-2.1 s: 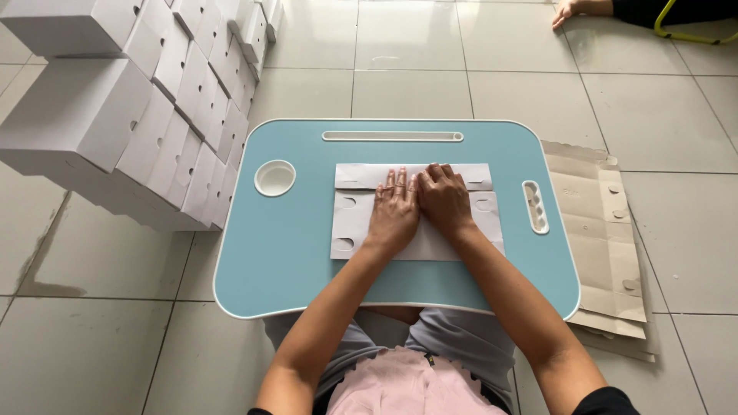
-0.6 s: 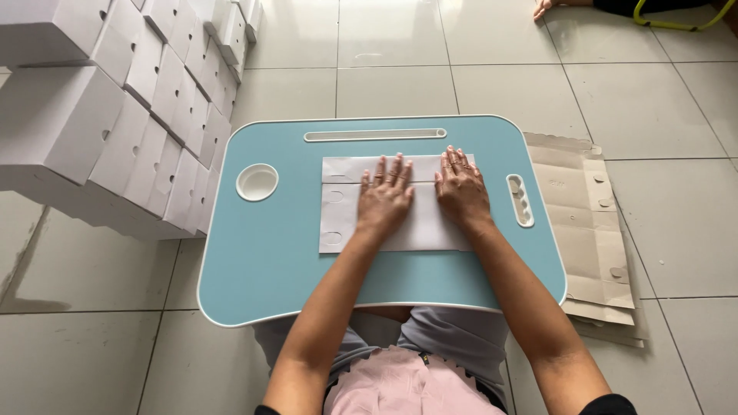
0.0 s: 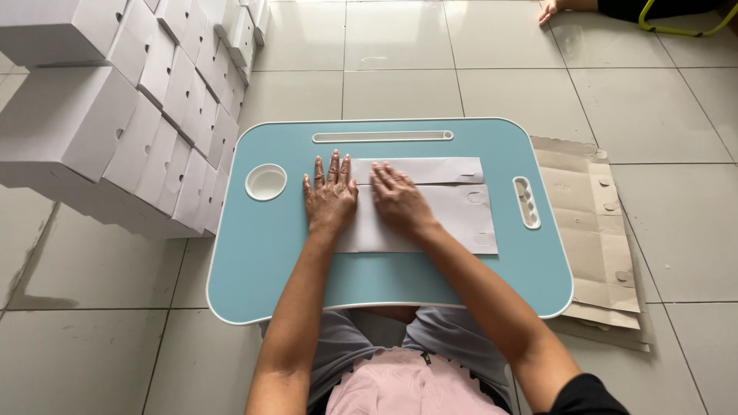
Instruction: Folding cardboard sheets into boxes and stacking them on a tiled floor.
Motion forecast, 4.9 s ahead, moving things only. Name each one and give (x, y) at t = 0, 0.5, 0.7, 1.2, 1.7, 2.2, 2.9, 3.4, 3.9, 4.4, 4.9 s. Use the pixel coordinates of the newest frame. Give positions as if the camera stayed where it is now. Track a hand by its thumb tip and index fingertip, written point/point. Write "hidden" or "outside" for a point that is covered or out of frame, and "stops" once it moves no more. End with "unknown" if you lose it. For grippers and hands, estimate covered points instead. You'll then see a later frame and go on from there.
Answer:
left hand: (353, 182)/(346, 159) (353, 180)/(346, 157) (355, 184)/(354, 159) (383, 200)/(380, 173) (360, 196)/(353, 171) (410, 223)/(413, 193) (365, 215)/(352, 185) (366, 219)/(357, 186) (362, 204)/(365, 182) (360, 303)/(365, 291) (389, 313)/(385, 281)
right hand: (373, 194)/(369, 172) (428, 172)/(441, 149) (443, 174)/(458, 151) (443, 174)/(457, 152) (371, 208)/(374, 181) (441, 183)/(452, 160) (436, 186)/(443, 184) (430, 194)/(445, 184) (435, 193)/(443, 186) (453, 302)/(451, 289) (421, 304)/(427, 272)

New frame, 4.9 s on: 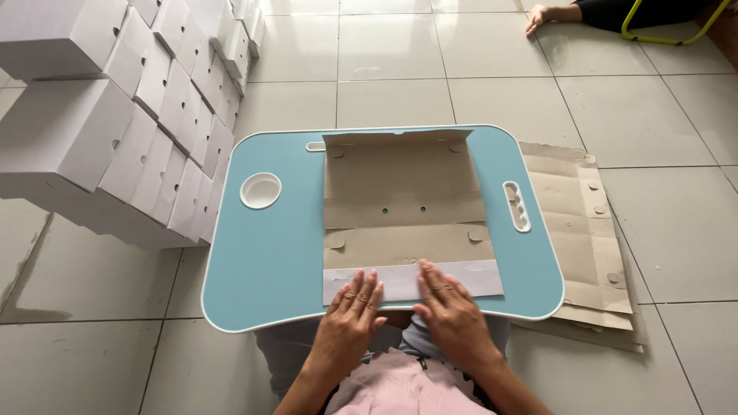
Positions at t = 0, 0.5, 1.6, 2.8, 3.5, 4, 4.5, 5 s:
white and brown cardboard box blank: (406, 217) (404, 220) (403, 223) (398, 218) (389, 220) (390, 220) (394, 222) (395, 224)
left hand: (383, 316)/(379, 285) (347, 303)/(328, 262) (350, 307)/(334, 271) (398, 342)/(432, 308) (397, 344)/(430, 308) (297, 232)/(290, 212) (333, 210)/(344, 198) (430, 248)/(432, 218)
right hand: (415, 307)/(421, 275) (474, 298)/(485, 258) (475, 305)/(486, 269) (492, 257)/(485, 225) (422, 239)/(430, 212) (422, 241)/(428, 213) (421, 242)/(426, 214) (439, 225)/(434, 222)

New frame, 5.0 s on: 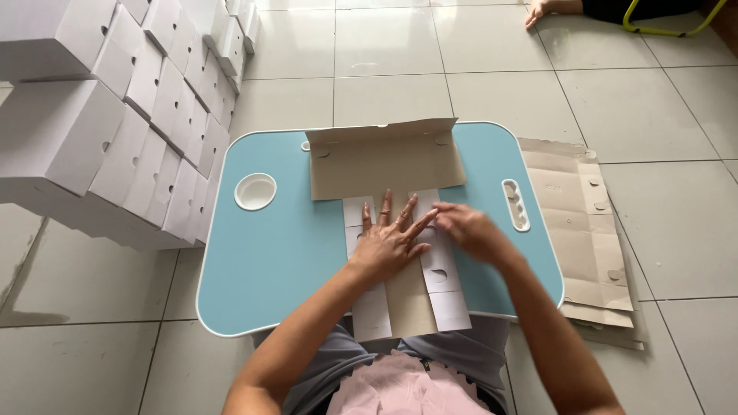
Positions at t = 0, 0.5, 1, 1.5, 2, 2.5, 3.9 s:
white and brown cardboard box blank: (395, 221) (398, 227) (399, 230) (400, 227) (399, 229) (401, 224) (400, 205)
left hand: (431, 246)/(433, 216) (435, 256)/(439, 226) (400, 208)/(400, 175) (323, 154)/(323, 130) (365, 178)/(330, 141) (375, 169)/(355, 126) (406, 272)/(390, 229)
right hand: (441, 222)/(436, 219) (462, 141)/(451, 125) (415, 168)/(409, 150) (414, 166)/(410, 153) (410, 166)/(437, 126) (409, 156)/(420, 120) (406, 277)/(423, 230)

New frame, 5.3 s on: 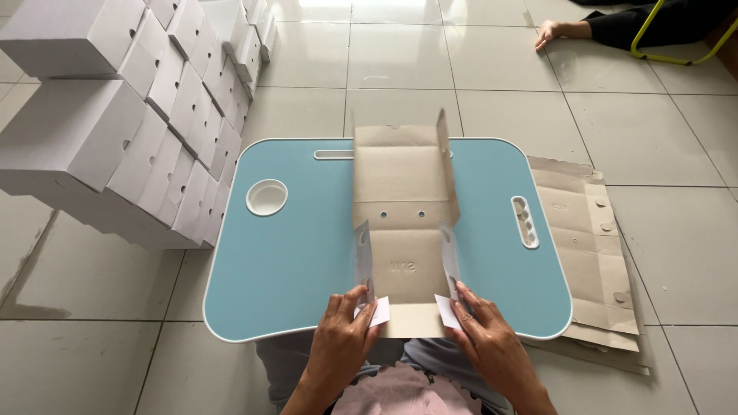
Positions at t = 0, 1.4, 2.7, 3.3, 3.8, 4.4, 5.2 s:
white and brown cardboard box blank: (404, 225) (389, 235) (385, 232) (399, 233) (416, 237) (425, 227) (428, 224)
left hand: (375, 325)/(371, 301) (440, 339)/(440, 319) (424, 332)/(433, 308) (369, 291)/(376, 271) (373, 304)/(379, 286) (383, 317)/(381, 289) (403, 310)/(398, 280)
right hand: (451, 329)/(454, 301) (445, 313)/(439, 288) (446, 317)/(448, 294) (469, 308)/(464, 294) (450, 318)/(448, 297) (428, 340)/(415, 310) (431, 321)/(419, 294)

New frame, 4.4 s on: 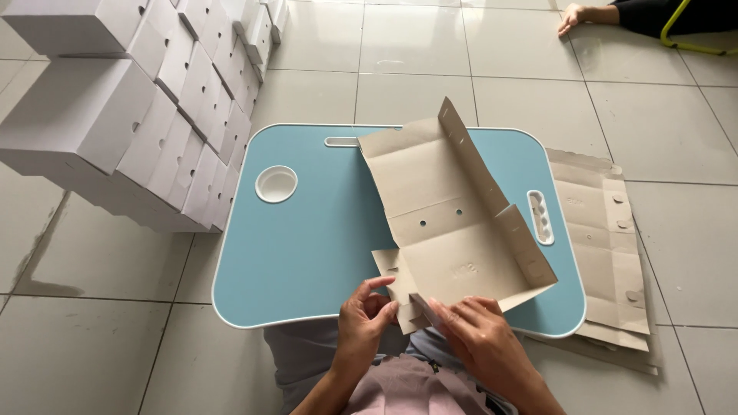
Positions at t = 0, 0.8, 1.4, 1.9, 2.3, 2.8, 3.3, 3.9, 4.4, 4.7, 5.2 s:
white and brown cardboard box blank: (444, 219) (448, 216) (448, 218) (449, 219) (431, 222) (422, 217) (421, 211) stops
left hand: (397, 308)/(396, 280) (419, 302)/(415, 272) (411, 302)/(406, 273) (418, 305)/(401, 267) (377, 279)/(375, 253) (488, 191)/(462, 207) (457, 227)/(458, 226) (449, 243)/(461, 235) (455, 246)/(462, 239) (463, 255)/(467, 245) (446, 262)/(466, 226)
right hand: (442, 333)/(430, 302) (446, 315)/(436, 287) (437, 316)/(431, 291) (434, 320)/(428, 295) (435, 325)/(424, 299) (479, 233)/(481, 247) (487, 233)/(480, 244) (483, 239)/(481, 251) (475, 242)/(483, 257) (476, 238)/(475, 249) (478, 245)/(479, 225)

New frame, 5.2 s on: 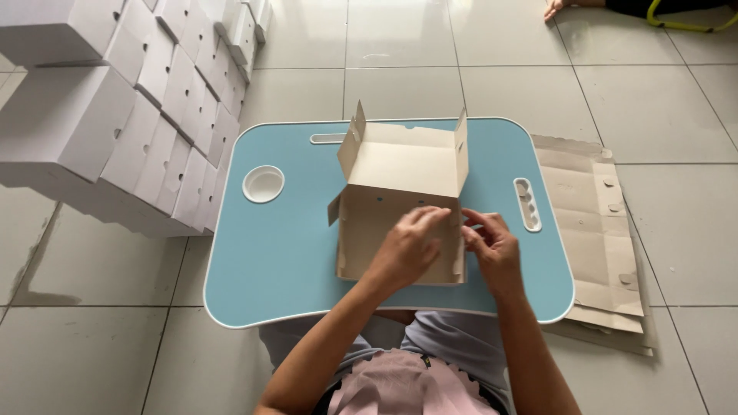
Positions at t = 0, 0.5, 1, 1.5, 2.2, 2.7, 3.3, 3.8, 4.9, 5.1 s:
white and brown cardboard box blank: (402, 198) (398, 197) (406, 194) (407, 192) (419, 199) (424, 200) (425, 202) (425, 202) (413, 201) (415, 194)
left hand: (431, 247)/(449, 210) (347, 214)/(335, 222) (343, 236)/(350, 223) (358, 249)/(358, 228) (371, 250)/(376, 236) (374, 252)/(377, 238) (377, 248)/(383, 236) (368, 242)/(357, 220) (374, 231)/(360, 222) (369, 219)/(348, 203)
right hand: (463, 229)/(464, 208) (352, 200)/(334, 195) (337, 191)/(343, 197) (374, 201)/(373, 208) (400, 240)/(387, 219) (404, 241)/(390, 223) (399, 243)/(385, 228) (396, 245)/(380, 230) (380, 254)/(370, 245) (390, 240)/(371, 227)

